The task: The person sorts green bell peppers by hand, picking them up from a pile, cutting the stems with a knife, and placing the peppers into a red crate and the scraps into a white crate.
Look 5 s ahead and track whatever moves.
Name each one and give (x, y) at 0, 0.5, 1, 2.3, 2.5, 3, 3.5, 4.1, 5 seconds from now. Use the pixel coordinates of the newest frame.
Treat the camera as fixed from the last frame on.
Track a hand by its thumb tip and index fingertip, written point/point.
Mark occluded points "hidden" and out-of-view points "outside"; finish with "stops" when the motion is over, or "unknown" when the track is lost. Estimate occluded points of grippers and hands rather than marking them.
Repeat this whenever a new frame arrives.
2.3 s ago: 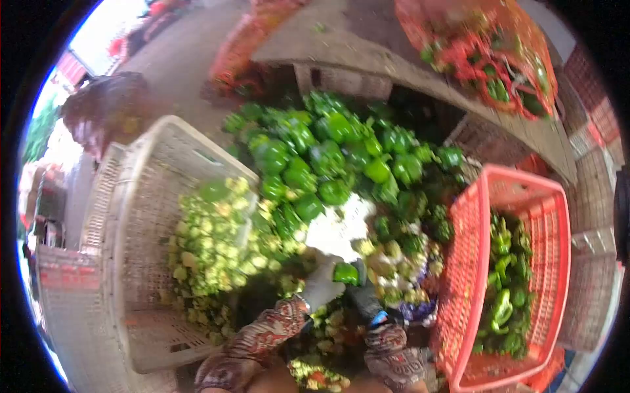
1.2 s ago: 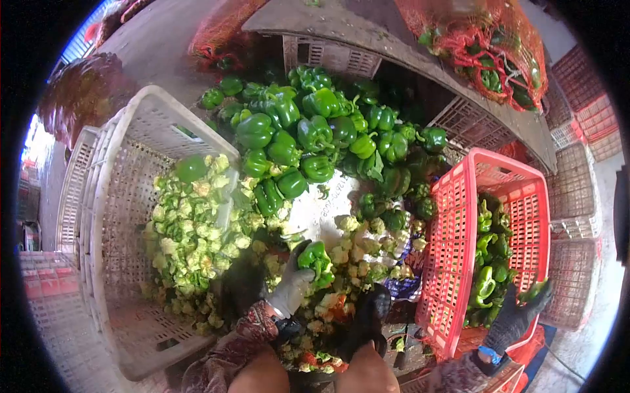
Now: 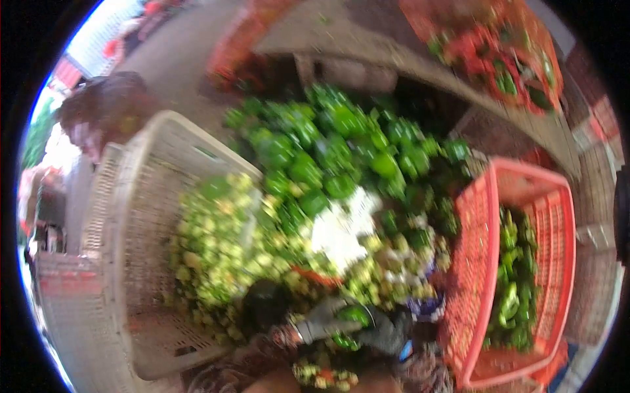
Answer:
small curved knife: hidden (423, 299) (398, 311) (372, 302) (376, 269) (378, 287) (375, 282) (372, 275) (383, 273)
green bell pepper: (351, 322) (356, 285) (543, 290) hidden hidden hidden hidden hidden hidden
green bell pepper: (388, 222) (388, 222) (388, 222) (320, 249) (357, 285) (357, 300) (340, 290) (347, 291) (536, 269)
left hand: (359, 325)/(361, 308) (352, 267)/(366, 264) (420, 267)/(418, 248) (327, 257)/(316, 239) (356, 297)/(355, 263) (369, 310)/(363, 286) (339, 282)/(352, 271) (357, 303)/(349, 271) (487, 252)/(485, 211)
right hand: (352, 337)/(350, 314) (393, 309)/(404, 292) (382, 325)/(386, 312) (363, 316)/(365, 299) (362, 304)/(374, 266) (359, 317)/(366, 278) (494, 306)/(517, 291) (349, 299)/(358, 279) (388, 301)/(400, 283)

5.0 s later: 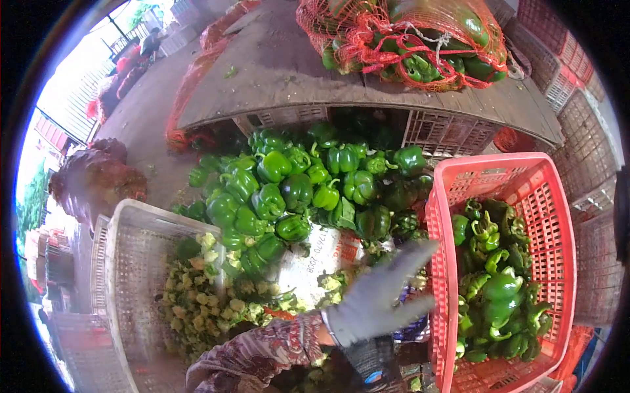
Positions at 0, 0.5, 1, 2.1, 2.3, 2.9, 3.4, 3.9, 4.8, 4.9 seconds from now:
small curved knife: (337, 310) (346, 307) (292, 315) (318, 334) (336, 333) (308, 345) hidden hidden hidden hidden
green bell pepper with stem: (268, 201) (267, 203) (277, 307) (304, 347) (315, 357) (308, 342) (302, 352) hidden hidden hidden
left hand: (416, 291)/(412, 240) (277, 220)/(260, 186) (280, 318)/(274, 290) (310, 360)/(306, 337) (302, 349)/(312, 340) (300, 351)/(302, 336) (297, 355)/(296, 335) (277, 358)/(274, 339) (296, 349)/(301, 340) (295, 348)/(303, 340)
right hand: (347, 336)/(357, 317) (340, 325)/(344, 314) (299, 329)/(301, 321) (303, 366)/(307, 328) (322, 365)/(320, 343) (306, 359)/(307, 327) (291, 359)/(296, 327) (285, 348)/(287, 322) (413, 309)/(420, 283) (365, 268)/(364, 239)

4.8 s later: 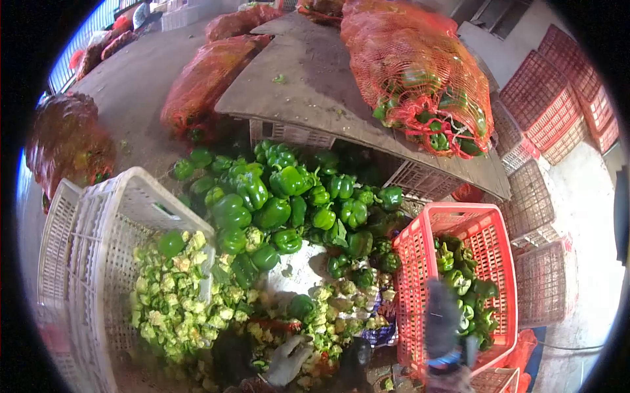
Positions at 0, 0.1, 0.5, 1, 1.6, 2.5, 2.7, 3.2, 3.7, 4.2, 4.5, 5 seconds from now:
small curved knife: hidden hidden hidden (358, 299) (332, 321) (334, 337) (340, 315) (337, 327) hidden hidden hidden hidden
large green bell pepper: (360, 244) (360, 244) (350, 268) (333, 307) (311, 317) (292, 310) (310, 331) (316, 339) (336, 354) (360, 321) (404, 325) outside
left hand: (313, 350)/(311, 342) (314, 348)/(314, 341) (317, 344)/(315, 334) (336, 328)/(318, 291) (306, 336)/(302, 311) (307, 332)/(272, 303) (314, 354)/(294, 319) (328, 358)/(304, 324) (331, 363)/(325, 335) (373, 302)/(363, 286) (440, 349)/(413, 296) unknown
right hand: (431, 293)/(433, 277) (378, 274)/(378, 251) (358, 248)/(362, 220) (342, 315)/(352, 288) (336, 335)/(336, 340) (335, 348)/(336, 347) (338, 341)/(340, 320) (320, 363)/(329, 321) (339, 369)/(342, 339) (360, 346)/(356, 338) (396, 365)/(402, 331) outside

